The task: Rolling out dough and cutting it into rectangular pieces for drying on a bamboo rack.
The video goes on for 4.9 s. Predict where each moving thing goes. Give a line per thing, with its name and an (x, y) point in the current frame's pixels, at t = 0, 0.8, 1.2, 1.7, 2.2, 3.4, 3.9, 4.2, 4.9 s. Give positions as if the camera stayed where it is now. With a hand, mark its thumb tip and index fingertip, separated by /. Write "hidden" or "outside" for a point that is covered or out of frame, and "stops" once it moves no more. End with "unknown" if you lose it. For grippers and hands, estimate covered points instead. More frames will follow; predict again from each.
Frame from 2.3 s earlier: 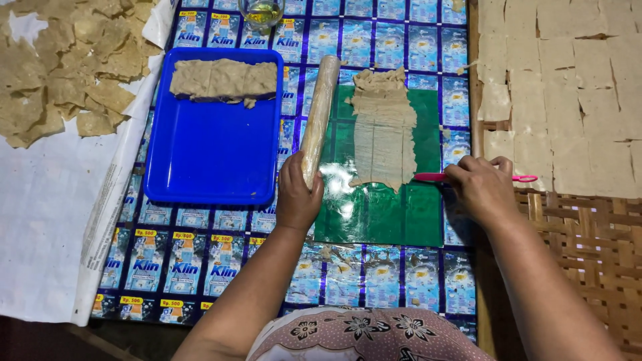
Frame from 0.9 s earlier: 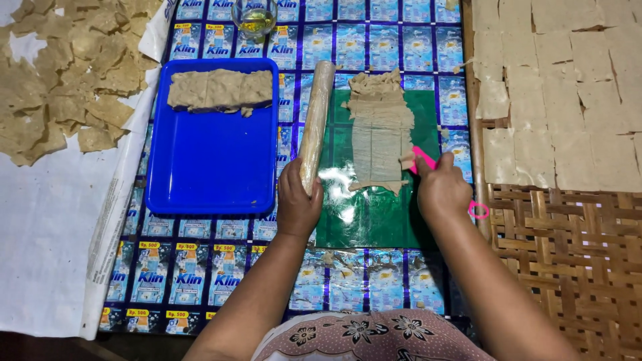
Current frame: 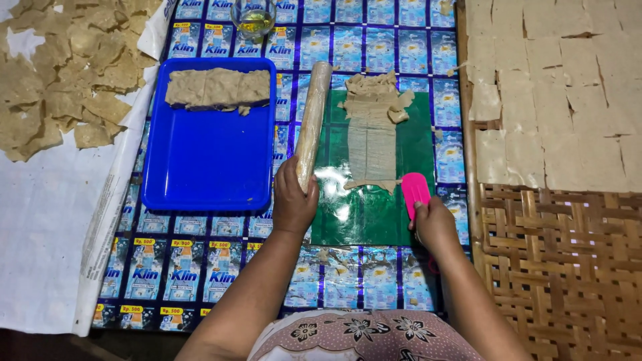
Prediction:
plastic-wrapped rolling pin: (311, 129) (314, 130) (313, 131) (315, 126) (326, 122) stops
pink plastic spatula: (423, 216) (361, 200) (443, 155) (436, 126) (439, 140) (439, 167) (449, 176) stops
thin rectangular dough piece: (380, 153) (380, 153) (380, 153) (380, 153) (380, 153) (376, 159) (405, 197) (449, 205) outside
small dough trimmings: (373, 185) (334, 177) (339, 181) stops
left hand: (313, 178)/(295, 156) (318, 181)/(297, 160) (318, 180)/(298, 159) (318, 176)/(299, 153) (349, 175)/(345, 152) (338, 147)/(365, 153) (390, 158)/(400, 180) (411, 165)/(421, 182) (468, 229)/(469, 201)
right hand: (417, 203)/(418, 211) (365, 216)/(361, 202) (442, 166)/(441, 152) (435, 128)/(431, 126) (432, 133)/(439, 132) (432, 181)/(442, 161) (436, 188)/(409, 192) (490, 211)/(463, 208) outside

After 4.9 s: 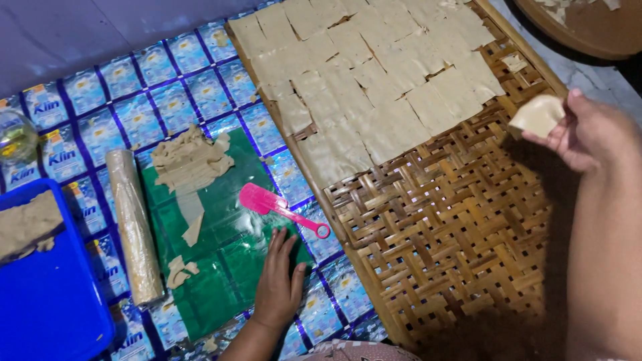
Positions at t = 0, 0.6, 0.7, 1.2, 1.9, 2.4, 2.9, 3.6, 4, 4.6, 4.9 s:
plastic-wrapped rolling pin: (133, 225) (133, 225) (133, 225) (133, 225) (133, 225) (133, 225) (155, 208) (64, 176) stops
pink plastic spatula: (282, 211) (282, 211) (282, 211) (282, 211) (282, 211) (293, 192) (291, 211) (241, 172) (275, 133) (234, 129) (243, 163)
beige dough sheet with ragged edges: (192, 163) (192, 163) (192, 163) (192, 163) (192, 163) (192, 163) (192, 163) (192, 163) (212, 152) (207, 152) (205, 165)
thin rectangular dough piece: (538, 116) (520, 50) (519, 50) (514, 53) (492, 68) (492, 68) hidden hidden hidden hidden hidden
left hand: (303, 264)/(293, 238) (311, 262)/(302, 236) (312, 262)/(303, 236) (312, 261)/(304, 235) (308, 262)/(298, 236) (270, 249)/(268, 230) (198, 271)/(187, 246) (196, 205)/(197, 202) (163, 165)/(159, 156) (164, 155)/(147, 129) (193, 192)/(185, 175)
right hand: (576, 90)/(551, 104) (554, 41)/(543, 45) (551, 45)/(539, 50) (542, 53)/(535, 59) (546, 83)/(555, 79) (292, 217)/(286, 201) (298, 229)/(280, 209) (247, 177)/(231, 169) (272, 131)/(274, 130) (249, 129)/(238, 123) (262, 164)/(250, 158)

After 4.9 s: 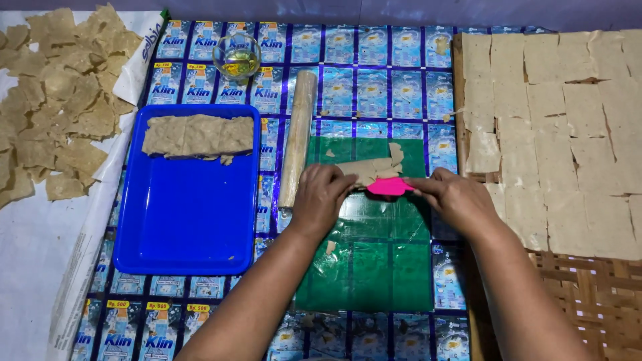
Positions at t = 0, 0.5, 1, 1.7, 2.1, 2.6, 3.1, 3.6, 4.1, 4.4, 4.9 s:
plastic-wrapped rolling pin: (298, 138) (298, 138) (310, 135) (360, 168) (366, 173) (365, 179) (356, 189) (360, 175) (359, 193) (359, 199) (361, 165)
pink plastic spatula: (412, 188) (401, 210) (373, 256) (359, 264) stops
left hand: (351, 190)/(354, 174) (346, 185)/(363, 165) (309, 181)/(282, 147) (338, 174)/(337, 153) (333, 159)/(330, 163) (332, 164)/(325, 142) (325, 180)/(318, 156) (323, 150)/(319, 123) (326, 195)/(321, 170) (326, 199)/(318, 173) (325, 136)/(316, 111)
right hand: (421, 193)/(411, 182) (398, 218)/(393, 202) (370, 247)/(369, 236) (398, 146)/(404, 158) (398, 144)/(411, 156) (395, 147)/(403, 117) (386, 170)/(403, 141) (385, 142)/(403, 110) (384, 192)/(409, 159) (381, 200)/(409, 167) (383, 131)/(402, 98)

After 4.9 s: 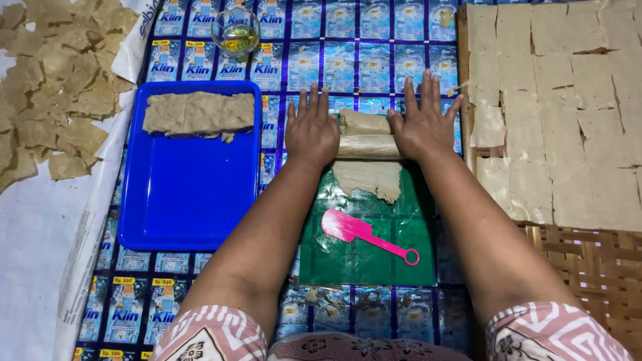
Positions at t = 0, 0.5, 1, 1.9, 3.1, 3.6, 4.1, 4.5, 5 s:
plastic-wrapped rolling pin: (368, 146) (374, 146) (373, 150) (370, 167) (366, 175) (375, 169) (382, 178) (374, 182) (369, 188)
pink plastic spatula: (368, 237) (368, 237) (368, 237) (368, 237) (368, 237) (374, 240) (314, 290) stops
left hand: (332, 117)/(323, 92) (346, 122)/(323, 89) (355, 190)/(354, 184) (346, 173)/(338, 143) (338, 183)/(332, 156) (349, 163)/(342, 147) (347, 154)/(345, 132) (339, 163)/(333, 139) (338, 179)/(331, 156)
right hand: (390, 111)/(410, 77) (390, 179)/(396, 167) (387, 185)/(391, 176) (399, 184)/(401, 146) (393, 191)/(412, 155) (377, 224)/(400, 193) (418, 140)/(433, 114) (408, 161)/(417, 138) (402, 183)/(421, 154)

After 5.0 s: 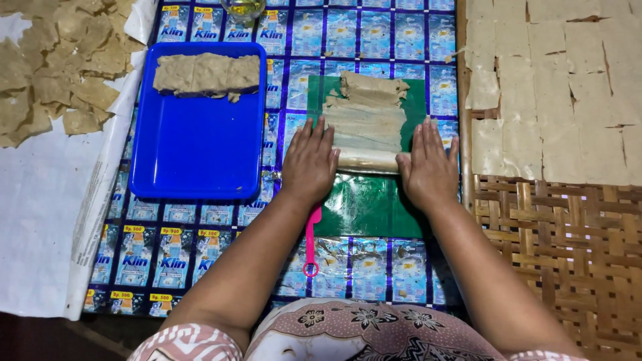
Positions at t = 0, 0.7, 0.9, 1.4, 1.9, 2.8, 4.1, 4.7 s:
plastic-wrapped rolling pin: (368, 160) (369, 179) (365, 182) (366, 134) (368, 103) (363, 179) (366, 119) (289, 114)
pink plastic spatula: (310, 225) (310, 225) (310, 225) (310, 225) (310, 225) (310, 225) (310, 225) (348, 247)
left hand: (337, 150)/(330, 127) (330, 189)/(328, 159) (327, 203)/(323, 172) (334, 104)/(322, 74) (335, 42)/(310, 9) (324, 199)/(322, 167) (345, 140)/(343, 98) (298, 164)/(271, 136)
right hand: (401, 155)/(421, 126) (399, 193)/(418, 158) (412, 197)/(411, 172) (398, 113)/(410, 83) (406, 44)/(423, 16) (398, 204)/(407, 172) (412, 88)/(419, 70) (343, 253)/(347, 233)

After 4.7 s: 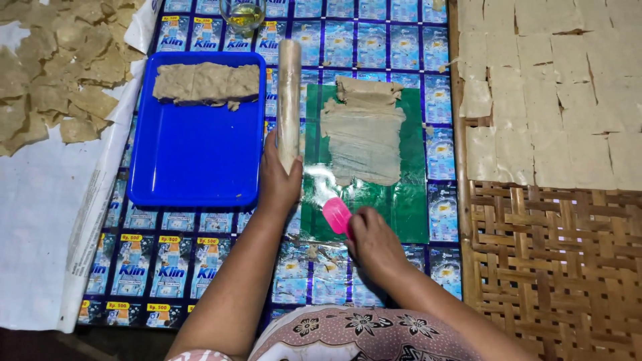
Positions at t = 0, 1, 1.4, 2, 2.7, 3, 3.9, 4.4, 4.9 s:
plastic-wrapped rolling pin: (289, 108) (301, 137) (302, 136) (301, 134) stops
pink plastic spatula: (351, 236) (399, 224) (396, 210) (396, 187) (396, 156) (394, 145) (365, 201) (364, 175) (365, 145)
left hand: (298, 158)/(271, 130) (303, 181)/(287, 153) stops
right hand: (343, 247)/(347, 226) (395, 220)/(405, 217) (393, 208)/(403, 205) (392, 186)/(403, 184) (392, 156)/(402, 155) (391, 143)/(400, 143) (361, 201)/(372, 199) (361, 175)/(372, 174) (364, 145)/(374, 143)

